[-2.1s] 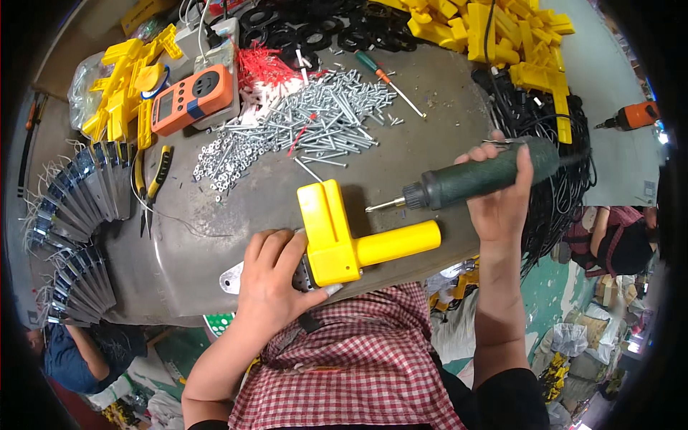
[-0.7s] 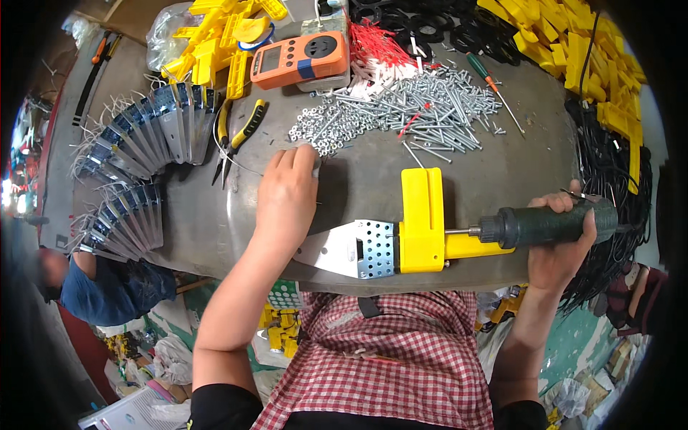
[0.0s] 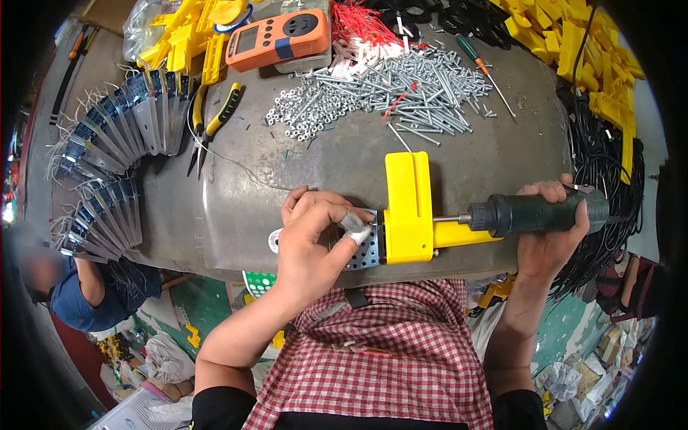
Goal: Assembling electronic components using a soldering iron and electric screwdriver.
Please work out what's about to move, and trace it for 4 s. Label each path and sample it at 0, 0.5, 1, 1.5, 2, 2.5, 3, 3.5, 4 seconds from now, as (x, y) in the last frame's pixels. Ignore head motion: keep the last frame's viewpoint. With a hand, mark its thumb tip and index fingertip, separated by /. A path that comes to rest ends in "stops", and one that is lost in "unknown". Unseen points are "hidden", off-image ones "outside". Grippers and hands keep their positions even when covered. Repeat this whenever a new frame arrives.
dark green electric screwdriver: (527, 214) (532, 214) (532, 205) (544, 238) (546, 237) (548, 234) (545, 234) (530, 235) (528, 233)
yellow handle housing with metal heating plate: (403, 228) (406, 225) (406, 218) (399, 213) stops
left hand: (356, 232)/(348, 225) (359, 231)/(364, 218) (363, 228)/(366, 215) (373, 242)/(350, 178) (371, 243)/(347, 180) (372, 244)/(347, 181) (371, 244)/(346, 184) (289, 157)/(278, 143) (328, 228)/(323, 221)
right hand: (583, 205)/(567, 176) (594, 208)/(580, 176) (596, 200)/(582, 169) (599, 232)/(586, 188) (601, 232)/(588, 188) (600, 229)/(587, 190) (596, 229)/(584, 191) (584, 223)/(572, 187) (583, 224)/(568, 188)

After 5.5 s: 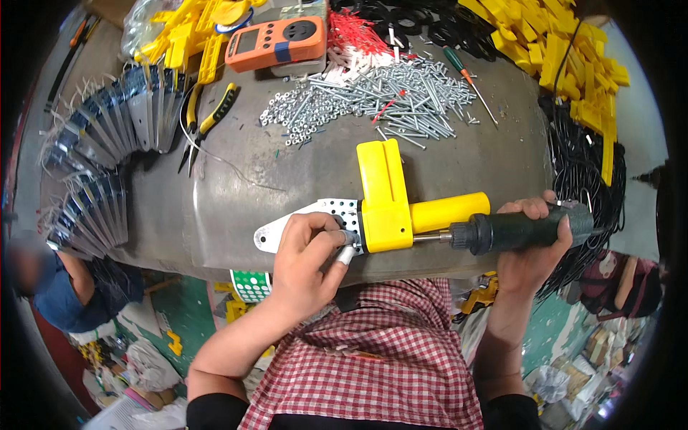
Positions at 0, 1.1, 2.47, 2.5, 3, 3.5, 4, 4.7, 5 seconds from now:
dark green electric screwdriver: (511, 230) (619, 171) (586, 136) stops
yellow handle housing with metal heating plate: (382, 216) (382, 217) (367, 244) stops
white insulating sleeve: hidden hidden hidden hidden hidden hidden (367, 177) (373, 193) (376, 195)
left hand: (339, 251)/(341, 238) (332, 263)/(330, 242) (397, 167)/(420, 144) (388, 148)/(410, 123) (319, 104)/(324, 93) (371, 208)/(382, 190) (373, 191)/(357, 162) (372, 205)/(344, 164) (372, 205)/(354, 163)
right hand: (565, 221)/(551, 196) (633, 129)/(622, 129) (465, 155)/(474, 124) (448, 155)/(448, 133) (419, 183)/(406, 175) (422, 172)/(423, 162) (418, 190)/(429, 180) (419, 199)/(432, 193) (417, 208)/(432, 199)

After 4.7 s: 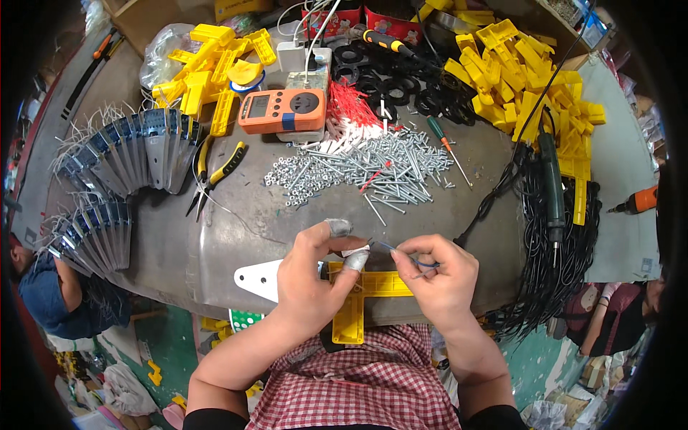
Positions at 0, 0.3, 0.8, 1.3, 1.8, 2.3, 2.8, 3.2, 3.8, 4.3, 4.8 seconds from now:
white insulating sleeve: (356, 250) (358, 252) (385, 229) (404, 211) (391, 227) (419, 242) (412, 264) (398, 270) (394, 267) (387, 265) (379, 259)
left hand: (355, 260)/(333, 226) (355, 260)/(342, 227) (367, 264)/(364, 246) (349, 165)/(353, 148) (318, 159)/(320, 147) (367, 236)/(378, 225) (371, 244)/(378, 229) (369, 240)/(367, 224) (366, 247)/(364, 234) (367, 235)/(363, 221) (368, 242)/(370, 229)
right hand: (394, 255)/(405, 250) (393, 262)/(405, 255) (395, 265)/(392, 242) (411, 214)/(398, 204) (402, 214)/(392, 208) (408, 211)/(398, 212) (400, 231)/(395, 225) (394, 245)/(401, 239) (390, 247)/(393, 236) (400, 244)/(399, 233) (400, 249)/(394, 225)

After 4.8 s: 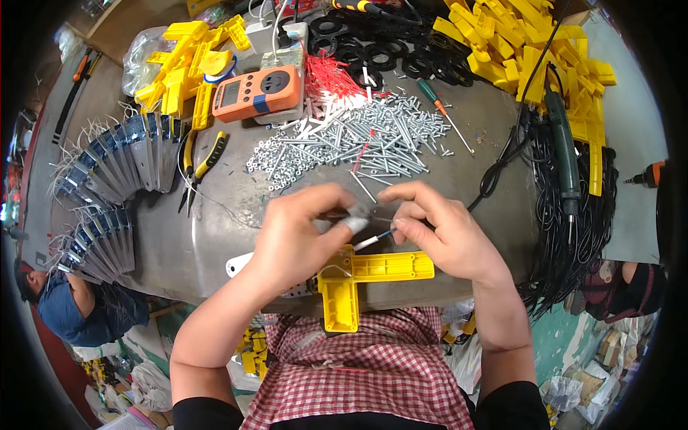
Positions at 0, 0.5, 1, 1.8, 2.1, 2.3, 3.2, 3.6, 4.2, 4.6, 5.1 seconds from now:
black power cord: (490, 180) (489, 178) (484, 177) (495, 177) (496, 175) (499, 177) (471, 172) (454, 183) (449, 184) (439, 186) (443, 183)
white insulating sleeve: (367, 242) (368, 224) (369, 207) (429, 172) (430, 174) (430, 177) hidden hidden hidden hidden hidden
small red indicator wire: (363, 152) (363, 152) (363, 152) (363, 152) (363, 151) (364, 150) (356, 213) (330, 215) (346, 241) stops
left hand: (354, 224)/(354, 210) (358, 228)/(360, 210) (319, 221)/(328, 209) (292, 172)/(287, 169) (341, 149)/(356, 137) (340, 152)/(345, 140) (365, 267)/(356, 179) (316, 231)/(309, 215) (333, 253)/(328, 241) stops
right hand: (390, 230)/(382, 203) (389, 232)/(379, 197) (369, 215)/(378, 205) (416, 177)/(413, 180) (421, 178)/(415, 176) (412, 180)/(413, 169) (377, 200)/(377, 197) (355, 250)/(368, 240) (364, 238)/(366, 231) (363, 250)/(353, 214) (371, 237)/(351, 219)

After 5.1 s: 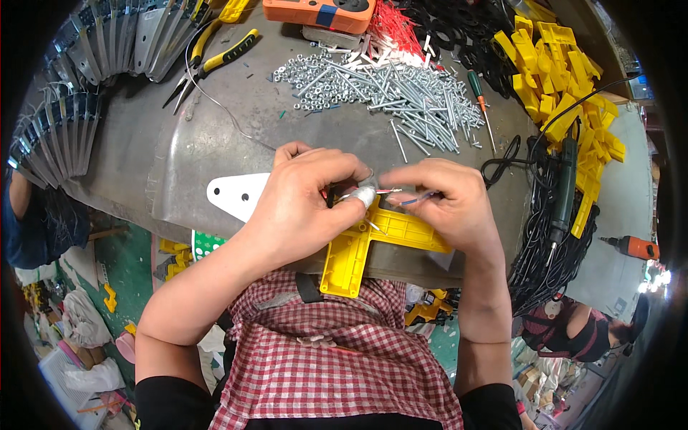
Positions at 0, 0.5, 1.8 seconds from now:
small red indicator wire: (381, 191) (318, 183) (319, 173)
left hand: (357, 200)/(356, 185) (352, 186)/(350, 171) (346, 178)/(346, 161)
right hand: (398, 197)/(388, 170) (400, 176)/(401, 169) (384, 177)/(381, 161)

